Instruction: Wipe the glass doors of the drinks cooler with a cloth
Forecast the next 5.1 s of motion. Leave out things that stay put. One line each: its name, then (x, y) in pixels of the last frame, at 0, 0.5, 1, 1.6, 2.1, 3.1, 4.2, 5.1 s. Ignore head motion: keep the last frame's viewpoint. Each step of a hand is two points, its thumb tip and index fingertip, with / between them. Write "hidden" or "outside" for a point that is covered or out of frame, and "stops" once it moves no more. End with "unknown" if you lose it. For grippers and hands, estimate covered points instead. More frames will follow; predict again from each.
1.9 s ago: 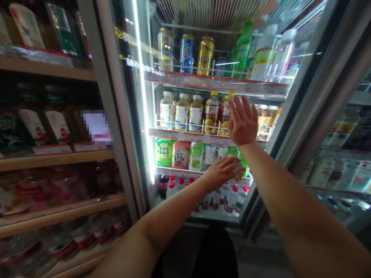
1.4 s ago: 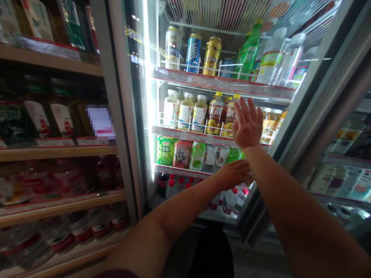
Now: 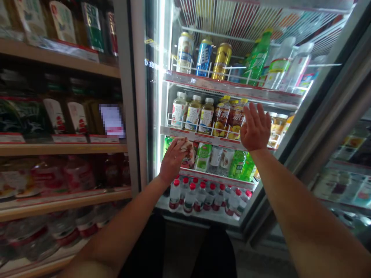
small crumpled beige cloth: (185, 150) (176, 152) (161, 139) (165, 145) (168, 151) (166, 154) (171, 147) (174, 149)
left hand: (184, 156)/(189, 154) (175, 157)/(180, 150) (166, 149)/(170, 140) (168, 152)/(170, 145) (168, 156)/(165, 144) (167, 158)/(169, 148) (170, 153)/(169, 143) (175, 154)/(175, 143)

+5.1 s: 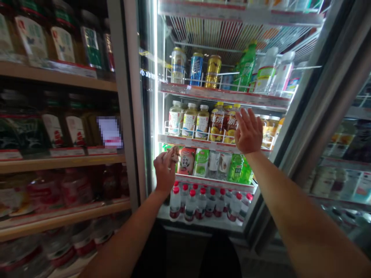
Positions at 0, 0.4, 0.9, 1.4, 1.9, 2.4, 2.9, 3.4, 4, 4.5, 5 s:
small crumpled beige cloth: (172, 157) (175, 159) (168, 158) (172, 160) (177, 163) (196, 164) (226, 172) (254, 185) (249, 196) (231, 194) (212, 194)
left hand: (173, 161)/(173, 150) (173, 164)/(175, 154) (169, 163)/(168, 154) (173, 164)/(172, 154) (178, 166)/(176, 157) (194, 168)/(193, 158) (196, 175)/(198, 163) (181, 173)/(180, 162) (183, 176)/(180, 166) (181, 181)/(179, 172) (181, 182)/(181, 172)
right hand: (238, 129)/(236, 113) (236, 130)/(233, 115) (238, 129)/(237, 113) (239, 129)/(236, 112) (238, 128)/(236, 113) (205, 171)/(202, 156) (230, 182)/(226, 170) (254, 193)/(257, 181) (252, 195)/(253, 185) (233, 201)/(231, 189) (214, 196)/(211, 189)

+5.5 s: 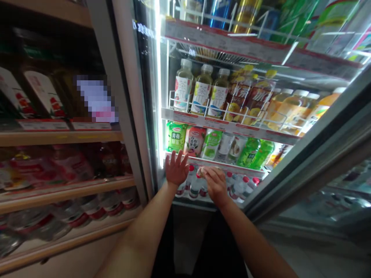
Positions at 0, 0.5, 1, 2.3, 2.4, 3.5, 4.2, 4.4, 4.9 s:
small crumpled beige cloth: (203, 172) (199, 168) (209, 167) (230, 175) (237, 170) (282, 163) (251, 153) (224, 165) (218, 157)
left hand: (188, 164)/(188, 153) (188, 163)/(187, 154) (187, 163)/(187, 153) (187, 164)/(186, 152) (187, 165)/(187, 153) (187, 135)/(188, 119) (188, 138)/(190, 120) stops
right hand: (207, 178)/(201, 170) (201, 176)/(195, 167) (210, 175)/(207, 166) (235, 178)/(230, 170) (239, 175)/(237, 164) (283, 168)/(288, 154) (250, 161)/(257, 147) (231, 173)/(218, 163) (222, 163)/(210, 157)

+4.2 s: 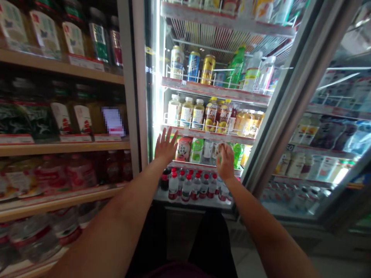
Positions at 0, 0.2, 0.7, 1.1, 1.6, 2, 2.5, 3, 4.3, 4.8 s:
small crumpled beige cloth: (220, 151) (204, 162) (199, 155) (194, 149) (193, 141) (214, 106) (213, 112) (203, 94) (229, 96) (202, 144)
left hand: (177, 144)/(178, 131) (177, 144)/(178, 132) (176, 144)/(177, 133) (176, 144)/(177, 132) (175, 144)/(177, 133) (173, 144)/(176, 134) (174, 109)/(175, 96) stops
right hand: (220, 157)/(222, 145) (210, 168)/(199, 161) (202, 160)/(193, 156) (197, 154)/(190, 148) (195, 146)/(187, 140) (216, 115)/(213, 104) (213, 123)/(211, 110) (206, 103)/(201, 90) (228, 106)/(229, 92) (206, 148)/(197, 147)

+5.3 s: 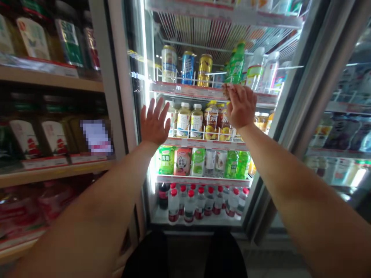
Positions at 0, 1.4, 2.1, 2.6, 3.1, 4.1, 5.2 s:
small crumpled beige cloth: (228, 90) (204, 72) (200, 91) (184, 147) (218, 64) (182, 121) (192, 108)
left hand: (171, 120)/(168, 104) (164, 92)/(163, 73) stops
right hand: (230, 103)/(227, 85) (208, 82)/(200, 68) (203, 103)/(195, 87) (187, 153)/(179, 152) (217, 77)/(216, 57) (186, 130)/(176, 125) (197, 117)/(186, 104)

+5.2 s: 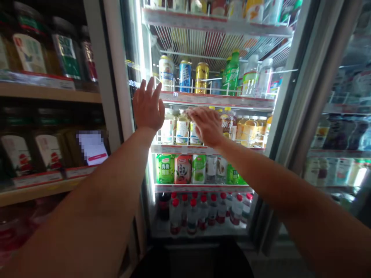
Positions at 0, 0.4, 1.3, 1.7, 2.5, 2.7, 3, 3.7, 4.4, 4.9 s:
small crumpled beige cloth: (192, 115) (205, 77) (218, 140) (269, 105) (279, 89) (264, 74) (208, 116) (254, 75) (223, 89) (228, 85)
left hand: (165, 100)/(160, 84) (165, 101)/(161, 84) (172, 124)/(173, 108) stops
right hand: (197, 124)/(185, 111) (208, 86)/(201, 70) (223, 147)/(214, 140) (264, 115)/(268, 99) (271, 99)/(280, 83) (259, 85)/(265, 70) (211, 124)/(204, 110) (249, 87)/(256, 70) (226, 100)/(221, 83) (227, 99)/(227, 80)

